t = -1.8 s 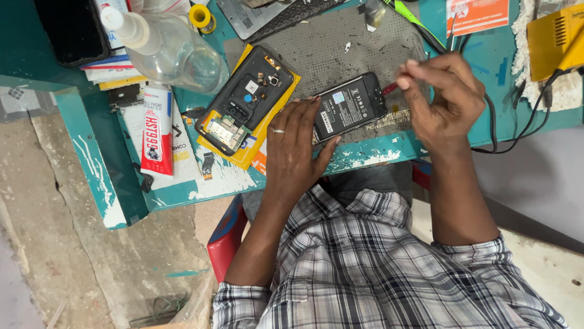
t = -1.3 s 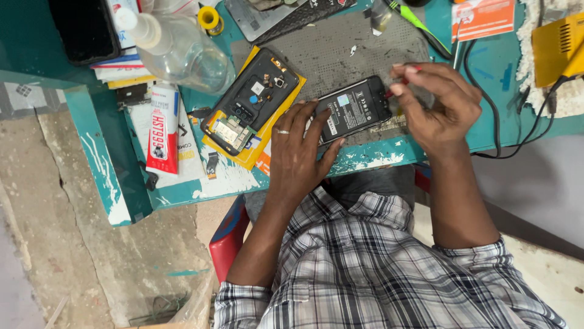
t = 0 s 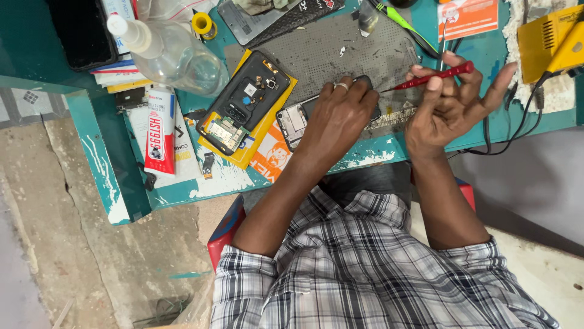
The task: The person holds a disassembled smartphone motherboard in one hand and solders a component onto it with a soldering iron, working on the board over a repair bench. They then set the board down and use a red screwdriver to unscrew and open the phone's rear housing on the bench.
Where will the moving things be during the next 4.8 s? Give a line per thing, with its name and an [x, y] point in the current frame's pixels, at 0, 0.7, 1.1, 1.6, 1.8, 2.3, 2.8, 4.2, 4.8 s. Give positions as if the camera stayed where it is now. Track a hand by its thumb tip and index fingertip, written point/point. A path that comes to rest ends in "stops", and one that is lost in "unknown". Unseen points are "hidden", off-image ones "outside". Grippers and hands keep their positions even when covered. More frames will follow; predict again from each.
red screwdriver: [429, 79] [436, 80] [433, 78] [426, 85] [418, 93] [408, 95] [409, 95] [399, 79] [398, 88]
left hand: [364, 107]/[368, 98] [370, 105]/[369, 96] [370, 104]/[369, 98] [355, 132]/[363, 106] [355, 131]/[363, 105] [355, 133]/[364, 107] [356, 133]/[365, 107] [367, 126]/[373, 102] [364, 128]/[370, 103]
right hand: [434, 81]/[508, 76] [444, 80]/[523, 76] [442, 79]/[513, 72] [427, 86]/[477, 72] [416, 92]/[459, 79] [403, 97]/[435, 83] [402, 98]/[431, 85] [389, 81]/[409, 67] [394, 77]/[414, 70]

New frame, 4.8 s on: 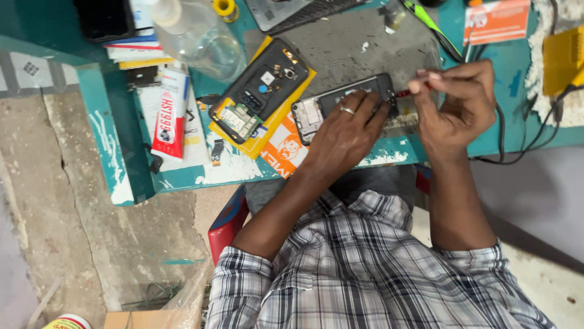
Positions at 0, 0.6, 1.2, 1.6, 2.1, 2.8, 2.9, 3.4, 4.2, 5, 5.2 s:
red screwdriver: [415, 89] [416, 89] [430, 83] [442, 85] [457, 82] [464, 80] [466, 81] [413, 89] [407, 72] [415, 68] [429, 92]
left hand: [375, 127]/[384, 103] [374, 126]/[381, 102] [379, 124]/[383, 95] [378, 104]/[385, 83] [382, 100]/[384, 86] [266, 81]/[262, 77] [269, 87]/[267, 79] [351, 138]/[345, 113] stops
right hand: [412, 77]/[435, 72] [414, 80]/[434, 63] [423, 85]/[476, 66] [450, 87]/[533, 94] [465, 81]/[543, 90] [470, 76]/[542, 84] [468, 77]/[536, 78] [387, 113]/[395, 90] [389, 110]/[396, 82] [383, 99]/[398, 76] [401, 96]/[402, 76]

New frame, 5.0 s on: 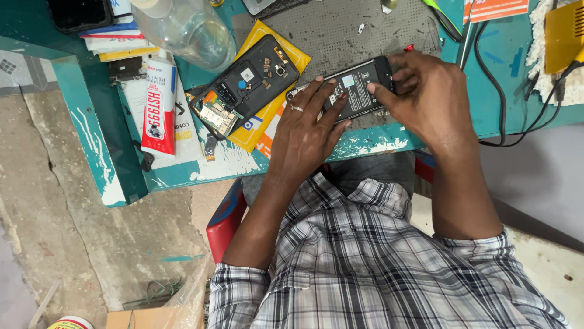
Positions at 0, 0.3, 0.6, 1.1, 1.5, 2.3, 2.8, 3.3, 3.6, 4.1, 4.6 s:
red screwdriver: [411, 51] [425, 75] [439, 67] [439, 58] [427, 59] stops
small black phone speaker cover: [386, 74] [393, 76] [406, 63] stops
left hand: [347, 124]/[343, 99] [348, 123]/[342, 99] [346, 125]/[341, 99] [344, 125]/[340, 101] [342, 125]/[335, 101] [349, 123]/[330, 83] stops
right hand: [379, 84]/[393, 60] [397, 81]/[398, 60] [408, 67]/[411, 49] [433, 56]/[427, 37] [400, 95]/[405, 83] [381, 104]/[386, 96] [379, 98]/[387, 95] [380, 98]/[389, 95] [381, 98]/[390, 95] [378, 101]/[391, 95] [379, 103]/[394, 83]

